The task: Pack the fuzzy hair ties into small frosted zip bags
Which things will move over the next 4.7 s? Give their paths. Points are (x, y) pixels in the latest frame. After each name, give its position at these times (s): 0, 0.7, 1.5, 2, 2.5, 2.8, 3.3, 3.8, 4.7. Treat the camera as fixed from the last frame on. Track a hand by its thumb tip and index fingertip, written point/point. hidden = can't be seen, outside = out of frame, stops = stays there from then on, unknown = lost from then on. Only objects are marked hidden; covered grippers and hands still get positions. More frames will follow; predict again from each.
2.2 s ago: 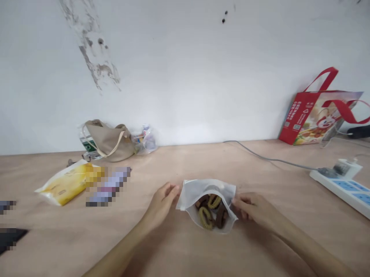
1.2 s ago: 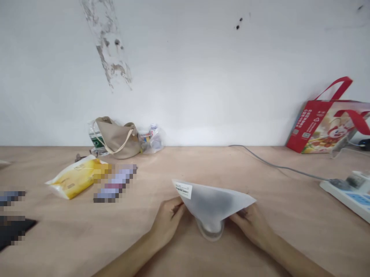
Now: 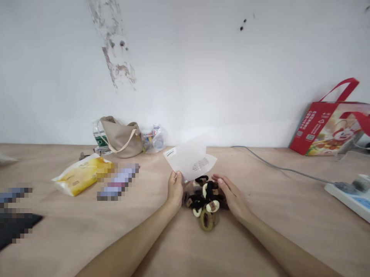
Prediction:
frosted zip bag: (191, 160) (204, 165) (206, 181) (201, 181) (211, 186) (211, 186) (208, 186) stops
left hand: (182, 170)/(183, 170) (194, 171)/(195, 170) (196, 188)/(196, 185) (187, 184)/(188, 184) (187, 182)/(186, 173) (187, 178)/(191, 173) (194, 189)/(189, 173) (197, 185)/(196, 183) (190, 185)/(189, 182)
right hand: (219, 179)/(212, 177) (210, 184)/(200, 182) (214, 210)/(202, 203) (223, 199)/(217, 189) (229, 194)/(226, 184) (224, 197)/(225, 177) (220, 201)/(212, 183) (215, 200)/(209, 185) (245, 234)/(235, 219)

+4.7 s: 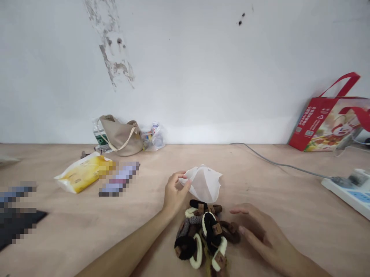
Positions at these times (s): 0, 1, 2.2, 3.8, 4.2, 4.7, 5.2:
brown fuzzy hair tie: (231, 232) (210, 184) (199, 185) (199, 185) (199, 185) (199, 185) hidden
olive fuzzy hair tie: hidden (217, 263) (217, 263) (218, 260) (206, 192) (206, 192) hidden
olive fuzzy hair tie: hidden hidden hidden hidden (217, 260) (224, 250) (203, 191)
left hand: (188, 181)/(187, 179) (183, 187)/(187, 183) (185, 189)/(191, 187) stops
right hand: (241, 227)/(231, 213) (219, 193)/(215, 190) (225, 207)/(214, 203) (237, 262)/(224, 255) (226, 216)/(220, 219) (227, 248)/(233, 263) (220, 234)/(208, 234)

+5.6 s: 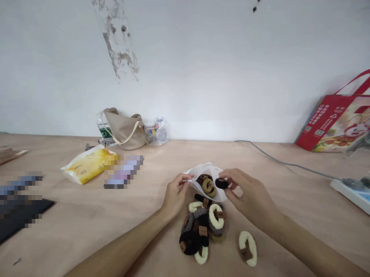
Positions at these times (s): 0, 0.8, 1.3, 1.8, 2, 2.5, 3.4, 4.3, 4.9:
frosted zip bag: (207, 181) (208, 182) (209, 181) (210, 183) (210, 181) (209, 185) (209, 172) (206, 183) (205, 182)
cream fuzzy hair tie: (247, 248) (203, 183) (203, 182) hidden hidden hidden hidden hidden hidden
cream fuzzy hair tie: (216, 216) (216, 216) (218, 198) hidden hidden hidden hidden hidden hidden
gray fuzzy hair tie: (216, 227) (216, 227) (216, 227) (230, 232) (228, 202) (213, 193) (214, 178) hidden hidden
olive fuzzy hair tie: (217, 235) (217, 235) (217, 235) (217, 235) (217, 235) (217, 235) (217, 235) (217, 235) (208, 180)
black fuzzy hair tie: (189, 242) (189, 242) (189, 242) (189, 242) (189, 242) (189, 242) (189, 242) (184, 245) (181, 246)
left hand: (190, 182)/(193, 182) (190, 182)/(193, 183) (191, 182)/(194, 183) (191, 182)/(194, 183) (191, 182)/(193, 183) (190, 174)/(192, 175) (187, 167)/(188, 167) unknown
right hand: (230, 187)/(221, 182) (223, 198)/(213, 194) (224, 208)/(216, 210) (237, 244)/(229, 247) (228, 209)/(224, 212) (231, 180)/(226, 180) (234, 169)/(225, 166) (229, 212)/(219, 217) (227, 205)/(216, 205)

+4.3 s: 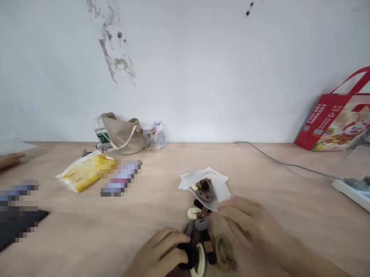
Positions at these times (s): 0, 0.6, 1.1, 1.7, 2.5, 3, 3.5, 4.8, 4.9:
frosted zip bag: (205, 187) (204, 185) (208, 187) (204, 190) (208, 193) stops
olive fuzzy hair tie: (225, 252) (207, 184) (203, 193) stops
black fuzzy hair tie: (209, 248) (209, 248) (201, 241) (202, 185) hidden hidden hidden hidden hidden
cream fuzzy hair tie: (199, 261) (199, 261) (199, 261) (199, 261) (199, 261) (206, 201) (200, 182) stops
black fuzzy hair tie: (182, 255) (180, 256) (180, 256) (180, 256) (180, 256) (180, 256) (188, 250) (212, 191) hidden
gray ribbed fuzzy hair tie: (189, 229) (189, 229) (189, 229) (189, 229) (189, 229) (189, 229) (189, 229) (189, 229) (195, 222)
brown fuzzy hair tie: hidden hidden hidden (186, 238) (186, 238) (186, 238) (186, 238) (196, 220) (210, 184)
right hand: (229, 216)/(219, 222) (227, 210)/(216, 210) (201, 260)/(198, 250) (222, 210)/(207, 206) (201, 242)/(194, 243) (216, 222)/(202, 221) (195, 263)/(187, 263) (208, 236)/(196, 232) (219, 213)/(207, 209)

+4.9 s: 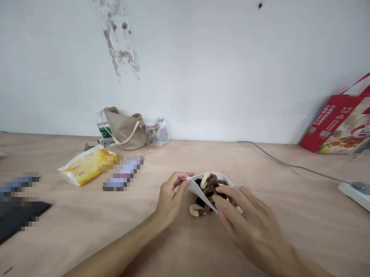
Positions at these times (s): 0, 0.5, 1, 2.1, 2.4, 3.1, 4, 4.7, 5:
frosted zip bag: (213, 192) (217, 186) (217, 185) (216, 190) (211, 206) (231, 198) (235, 212) (224, 204) (221, 205)
cream fuzzy hair tie: (205, 180) (209, 173) (209, 175) hidden hidden hidden hidden hidden hidden
gray ribbed fuzzy hair tie: (193, 222) (232, 190) hidden (232, 197) (216, 221) hidden hidden hidden hidden
brown fuzzy hair tie: (217, 183) (220, 175) (220, 176) hidden hidden hidden hidden hidden hidden
cream fuzzy hair tie: (197, 209) (196, 215) (208, 201) (207, 178) (205, 185) hidden hidden hidden hidden
black fuzzy hair tie: (207, 205) (207, 205) (202, 200) (219, 187) (210, 198) hidden hidden hidden hidden
left hand: (190, 180)/(191, 180) (194, 170)/(194, 172) (195, 172)/(195, 173) (194, 169)/(193, 171) (197, 169)/(193, 173) (198, 176)/(195, 180) (199, 187)/(204, 197) (189, 186)/(197, 188) (216, 198)/(218, 179)
right hand: (227, 213)/(213, 208) (199, 230)/(194, 230) (216, 216)/(205, 212) (244, 211)/(239, 200) (242, 215)/(231, 198) (271, 203)/(285, 217) (237, 205)/(230, 176) (262, 232)/(254, 199) (209, 214)/(212, 185)

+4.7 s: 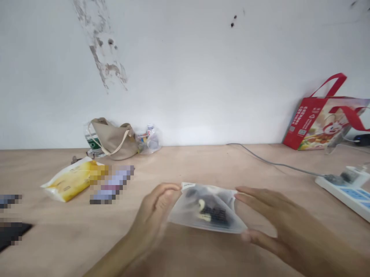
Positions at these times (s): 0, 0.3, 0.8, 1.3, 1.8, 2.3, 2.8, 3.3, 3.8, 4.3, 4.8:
frosted zip bag: (207, 208) (209, 209) (208, 210) (209, 210) (219, 214) (200, 206) (210, 206) (213, 212) (212, 216) (216, 206) (209, 208)
left hand: (173, 193)/(182, 195) (204, 202)/(205, 183) (209, 207)/(207, 188) (212, 210)/(209, 190) (218, 222)/(210, 200) (235, 232)/(232, 236) (178, 222)/(179, 224) (201, 195)/(199, 199) (181, 195)/(178, 209) (197, 192)/(193, 207) (183, 212)/(187, 219)
right hand: (241, 231)/(235, 200) (198, 219)/(201, 189) (204, 230)/(209, 191) (204, 230)/(208, 192) (236, 212)/(234, 202) (233, 214)/(233, 204) (240, 208)/(241, 203) (228, 215)/(227, 204) (234, 211)/(248, 228) (234, 203)/(236, 205) (239, 202)/(248, 197)

